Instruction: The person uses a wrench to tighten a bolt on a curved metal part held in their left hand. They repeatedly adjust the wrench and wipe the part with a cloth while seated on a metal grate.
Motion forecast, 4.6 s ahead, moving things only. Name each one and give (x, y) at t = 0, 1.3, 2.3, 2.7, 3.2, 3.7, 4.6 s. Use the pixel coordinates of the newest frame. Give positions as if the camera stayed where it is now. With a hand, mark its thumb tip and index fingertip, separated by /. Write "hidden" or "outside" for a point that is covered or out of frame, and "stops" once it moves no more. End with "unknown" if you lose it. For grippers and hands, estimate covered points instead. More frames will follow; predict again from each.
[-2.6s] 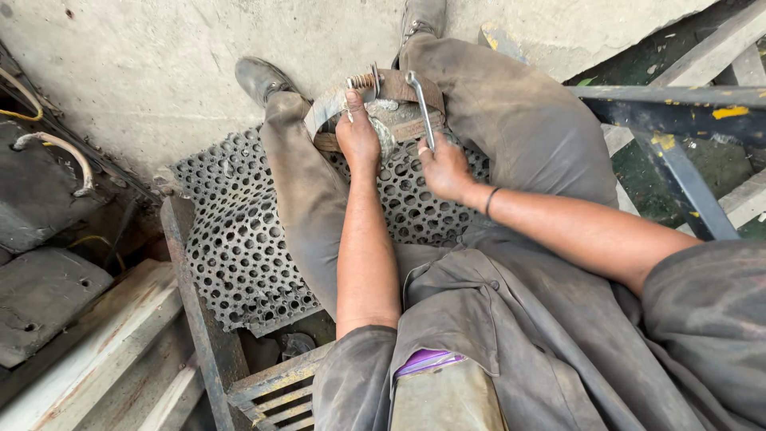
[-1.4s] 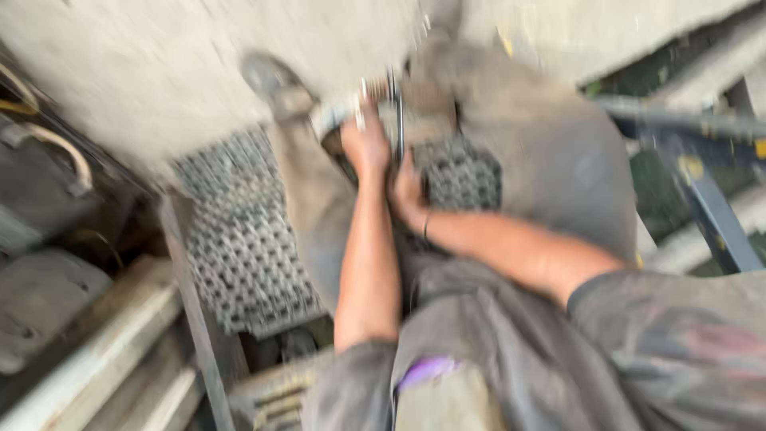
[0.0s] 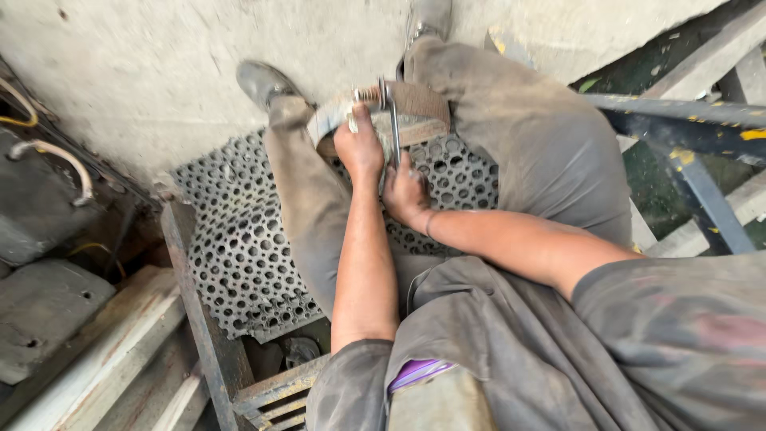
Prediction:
silver ring wrench: (395, 132) (422, 103) (440, 112) (424, 107) (418, 110) (404, 128) (421, 110)
crumpled pale green cloth: (378, 127) (384, 130) (389, 128) (389, 126) stops
right hand: (395, 163)/(409, 150) (432, 125)/(440, 137) (430, 147)/(431, 142) (431, 135)/(429, 134) (424, 143)/(420, 138) (402, 154)/(408, 151) (431, 142)/(432, 143)

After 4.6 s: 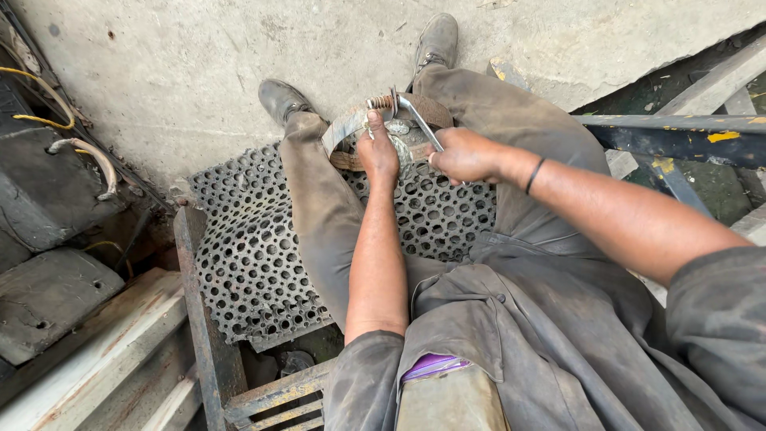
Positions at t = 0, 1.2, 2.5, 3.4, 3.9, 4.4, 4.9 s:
silver ring wrench: (426, 131) (422, 141) (436, 123) (439, 127) (426, 127) (407, 143) (430, 133)
left hand: (372, 109)/(390, 136) (377, 105)/(391, 119) (382, 108)/(392, 136) (370, 108)/(383, 127) (373, 107)/(390, 133) (373, 108)/(382, 121) (375, 104)/(389, 123)
right hand: (434, 159)/(436, 162) (421, 165)/(421, 159) (440, 140)/(450, 152) (439, 159)/(439, 154) (432, 152)/(430, 146) (398, 168)/(405, 156) (436, 163)/(435, 154)

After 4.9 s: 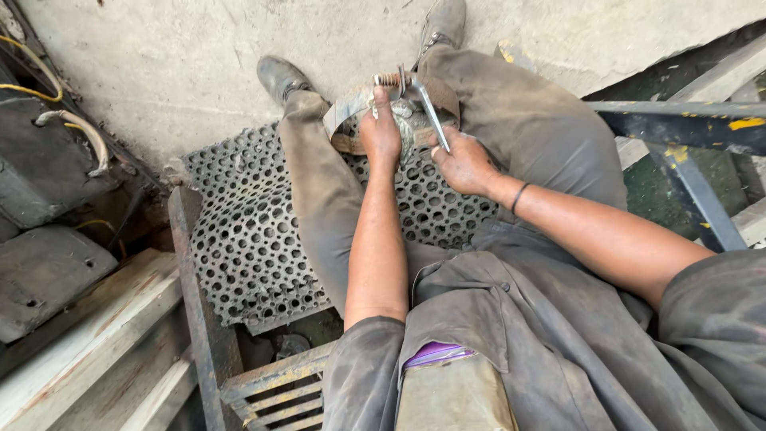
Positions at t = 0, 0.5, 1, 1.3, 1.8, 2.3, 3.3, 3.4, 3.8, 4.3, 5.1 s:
silver ring wrench: (433, 117) (437, 93) (404, 130) (445, 115) (432, 104) (422, 116) (431, 102) (434, 98) (406, 130) (426, 120) (409, 117)
right hand: (438, 148)/(438, 140) (446, 115)/(446, 122) (395, 156)/(413, 136) (432, 149)/(436, 141) (438, 131)/(436, 131) (427, 140)/(430, 144) (438, 123)/(431, 126) (438, 117)/(434, 124) (395, 162)/(405, 146) (425, 149)/(422, 133) (408, 143)/(415, 134)

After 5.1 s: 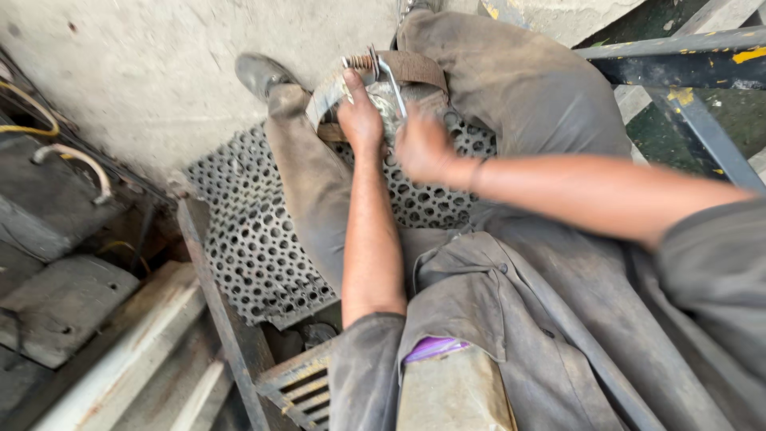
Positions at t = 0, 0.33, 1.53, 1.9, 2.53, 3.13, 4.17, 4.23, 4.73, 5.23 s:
silver ring wrench: (397, 95) (397, 109) (417, 95) (411, 73) (397, 110) (395, 125) (428, 73) (435, 110) (409, 112) (422, 85)
right hand: (401, 123)/(406, 112) (398, 139)/(405, 104) (424, 111)/(410, 74) (425, 92)/(408, 76) (398, 120)/(401, 69) (392, 94)/(393, 56) (394, 62)/(396, 61) (394, 66)/(393, 55) (404, 83)/(402, 56) (397, 62)/(391, 70)

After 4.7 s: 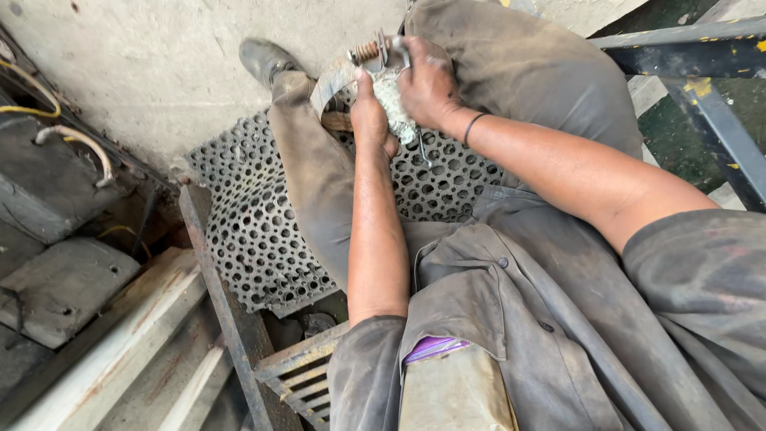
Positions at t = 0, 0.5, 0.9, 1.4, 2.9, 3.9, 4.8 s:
silver ring wrench: (414, 102) (429, 74) (404, 99) (434, 65) (406, 30) (445, 75) (482, 124)
curved metal band clamp: (379, 74) (379, 73) (379, 74) (378, 72) (378, 73) (383, 67) (393, 124)
crumpled pale green cloth: (394, 105) (394, 104) (388, 108) (398, 106) (394, 105) (364, 116) (436, 178)
rusty coil spring: (366, 51) (366, 50) (365, 52) (366, 50) (365, 50) (322, 68) hidden
long steel bolt: (353, 56) (353, 53) (352, 56) (353, 55) (352, 55) (308, 80) (461, 239)
left hand: (360, 73)/(375, 85) (356, 67)/(374, 79) (354, 73)/(375, 80) (356, 71)/(381, 75) (355, 71)/(365, 79) (324, 91)/(348, 78) (404, 146)/(419, 142)
right hand: (411, 72)/(408, 45) (404, 50)/(397, 58) (401, 80)/(400, 46) (404, 40)/(404, 36) (401, 47)/(403, 34) (430, 81)/(427, 90) (442, 130)/(432, 121)

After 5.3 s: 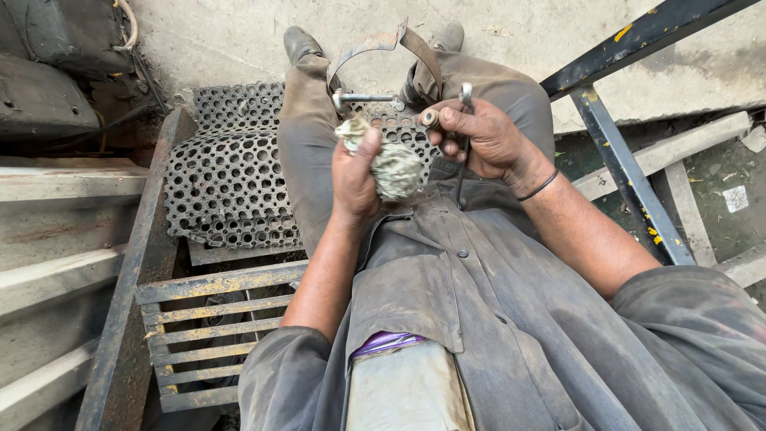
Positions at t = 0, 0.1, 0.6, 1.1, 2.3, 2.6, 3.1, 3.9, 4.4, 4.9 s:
crumpled pale green cloth: (393, 166) (404, 166) (399, 165) (402, 175) (406, 176) (406, 176) (407, 177) (407, 178) (412, 177) (406, 176)
rusty coil spring: hidden hidden (399, 129) (403, 138) (407, 141) (407, 141) (409, 142) (409, 140) (411, 140) (430, 114)
long steel bolt: (365, 98) (365, 98) (365, 98) (365, 98) (365, 98) (365, 98) (365, 98) (365, 98) (414, 90) (405, 93)
small metal nut: (430, 117) (426, 118) hidden hidden (444, 121) (435, 126) (439, 125) (450, 138) hidden hidden
left hand: (372, 133)/(374, 132) (396, 138)/(393, 123) (386, 134)/(392, 118) (391, 142)/(399, 128) (398, 146)/(402, 133) (398, 146)/(402, 132) (401, 148)/(404, 134) (403, 148)/(401, 133) (407, 145)/(408, 129) (370, 133)/(402, 144)
right hand: (445, 113)/(428, 119) (441, 112)/(422, 122) (429, 118)/(412, 125) (423, 134)/(415, 122) (439, 129)/(425, 119) (429, 138)/(420, 122) (430, 139)/(426, 123) (420, 148)/(424, 137) (422, 137)/(418, 132) (445, 110)/(436, 112)

